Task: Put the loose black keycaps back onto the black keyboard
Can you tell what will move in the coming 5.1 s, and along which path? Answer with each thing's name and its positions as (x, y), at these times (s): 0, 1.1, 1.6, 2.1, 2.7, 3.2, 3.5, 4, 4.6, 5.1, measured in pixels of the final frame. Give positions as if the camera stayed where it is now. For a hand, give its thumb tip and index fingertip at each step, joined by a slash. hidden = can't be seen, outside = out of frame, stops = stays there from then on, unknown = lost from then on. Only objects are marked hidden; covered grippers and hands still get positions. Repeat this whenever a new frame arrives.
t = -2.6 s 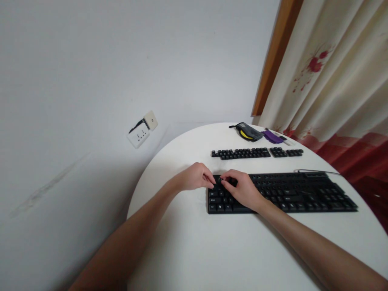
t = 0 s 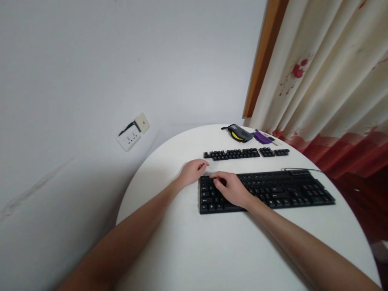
black keycap: (215, 158) (215, 159) (214, 165) (215, 169) (216, 175) (218, 186) stops
black keycap: (219, 158) (218, 159) (221, 167) (222, 171) (222, 172) (223, 171) (221, 171) (221, 184) (220, 186) (220, 187)
left hand: (205, 166)/(209, 166) (213, 164)/(216, 157) (213, 167)/(218, 164) (214, 169)/(216, 169) (215, 175)/(218, 173) (218, 189)/(221, 186) stops
right hand: (216, 180)/(209, 181) (220, 164)/(218, 159) (222, 166)/(220, 167) (224, 171)/(221, 171) (224, 172)/(221, 172) (224, 172)/(221, 170) (223, 172)/(219, 171) (223, 184)/(220, 184) (224, 188)/(222, 187) (224, 188)/(224, 189)

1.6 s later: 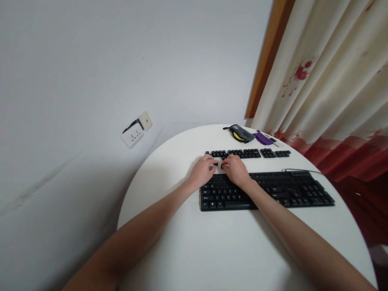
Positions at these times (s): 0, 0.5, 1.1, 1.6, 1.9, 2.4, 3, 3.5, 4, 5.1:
black keycap: (216, 164) (216, 168) (217, 174) (219, 185) (218, 185) (218, 186) (218, 186) (218, 186) (218, 185) hidden
black keycap: (222, 167) (223, 170) (223, 171) (224, 170) (223, 170) (222, 183) stops
left hand: (215, 166)/(219, 163) (216, 168)/(217, 168) (216, 174)/(219, 172) (219, 188)/(222, 185) (219, 189)/(221, 186) (219, 189)/(220, 185) (219, 189)/(219, 185) (220, 189)/(219, 185) (220, 186)/(219, 187) (219, 186)/(219, 189)
right hand: (224, 166)/(221, 166) (225, 171)/(223, 170) (225, 171)/(223, 171) (225, 171)/(222, 169) (224, 172)/(220, 170) (224, 183)/(221, 183) (225, 187)/(223, 186) (224, 187)/(225, 188) (223, 183)/(229, 191) (222, 185)/(229, 193)

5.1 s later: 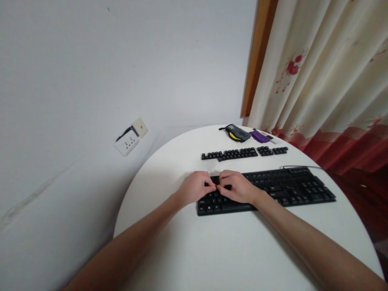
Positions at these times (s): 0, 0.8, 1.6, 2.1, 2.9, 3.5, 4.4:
black keycap: hidden hidden hidden (222, 159) (222, 162) (223, 170) (223, 170)
black keycap: hidden hidden hidden (225, 159) (225, 162) (226, 169) (231, 165)
left hand: (215, 189)/(216, 192) (214, 189)/(215, 190) (216, 185)/(217, 188) (217, 176)/(220, 178) (222, 164)/(226, 163) (222, 171)/(226, 168) (223, 172)/(226, 164)
right hand: (218, 188)/(225, 196) (219, 189)/(227, 196) (220, 187)/(227, 194) (227, 171)/(229, 179) (235, 162)/(235, 171) (227, 170)/(224, 167) (231, 166)/(229, 164)

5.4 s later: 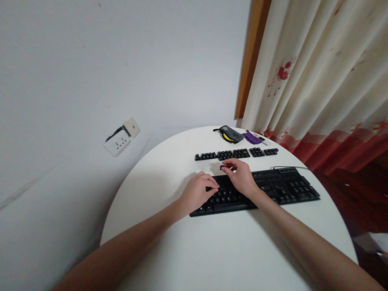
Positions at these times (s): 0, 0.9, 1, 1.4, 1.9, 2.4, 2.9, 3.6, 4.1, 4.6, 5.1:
black keycap: (222, 167) (222, 188) (222, 188) (223, 189) (222, 189) (223, 187) (223, 188) (223, 187) hidden hidden hidden
left hand: (217, 189)/(220, 189) (219, 189)/(223, 192) (219, 189)/(222, 192) (220, 189)/(222, 194) (218, 188)/(218, 193) (219, 188)/(222, 191) (219, 187)/(222, 189) (217, 185)/(219, 188) (215, 170)/(221, 168) (225, 159)/(226, 156) (224, 165)/(227, 164)
right hand: (223, 167)/(222, 165) (224, 188)/(223, 192) (224, 188)/(224, 192) (224, 190)/(225, 193) (224, 190)/(225, 192) (233, 188)/(222, 188) (231, 188)/(222, 190) (229, 188)/(221, 189) (235, 180)/(228, 180) stops

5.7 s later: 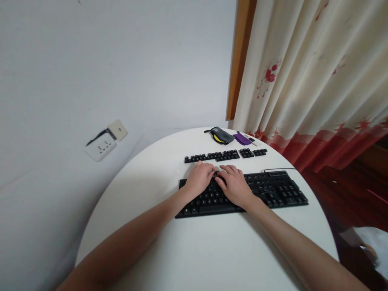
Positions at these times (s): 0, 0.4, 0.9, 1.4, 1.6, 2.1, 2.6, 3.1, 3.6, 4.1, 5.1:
black keycap: (214, 173) (213, 174) (218, 175) (219, 185) (216, 185) (217, 188) (216, 192) (217, 192) (216, 192) hidden hidden
black keycap: (216, 173) (215, 175) (226, 174) (222, 180) (221, 183) (220, 186) (219, 190) (219, 191) (219, 191) hidden hidden
left hand: (213, 172)/(216, 172) (214, 172)/(216, 173) (219, 176)/(220, 175) (218, 187)/(219, 187) (216, 187)/(219, 187) (217, 189)/(219, 189) (218, 194)/(218, 192) (217, 196)/(218, 197) (215, 195)/(213, 198) (214, 193)/(216, 196) (216, 168)/(219, 161)
right hand: (217, 178)/(216, 175) (216, 179)/(215, 178) (227, 173)/(229, 176) (223, 181)/(220, 180) (223, 185)/(218, 184) (223, 188)/(217, 187) (222, 190)/(220, 192) (222, 191)/(220, 194) (223, 192)/(221, 195) (225, 182)/(225, 188) (231, 177)/(229, 181)

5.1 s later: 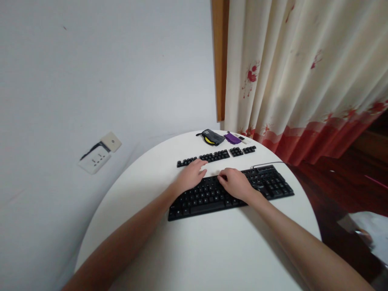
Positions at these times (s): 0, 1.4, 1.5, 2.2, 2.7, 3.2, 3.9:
black keycap: (210, 160) (211, 172) (212, 173) (217, 180) (217, 185) stops
black keycap: (213, 159) (216, 173) (216, 172) (224, 169) (220, 180) (220, 185) (220, 186)
left hand: (206, 170)/(209, 163) (213, 174)/(214, 170) (213, 174)/(215, 170) (217, 183)/(219, 179) (218, 188)/(220, 186) (217, 189)/(219, 186) (218, 187)/(217, 189)
right hand: (220, 177)/(220, 181) (216, 175)/(214, 177) (216, 175)/(215, 177) (224, 171)/(222, 166) (224, 182)/(218, 181) (223, 187)/(220, 186) (222, 187)/(219, 187)

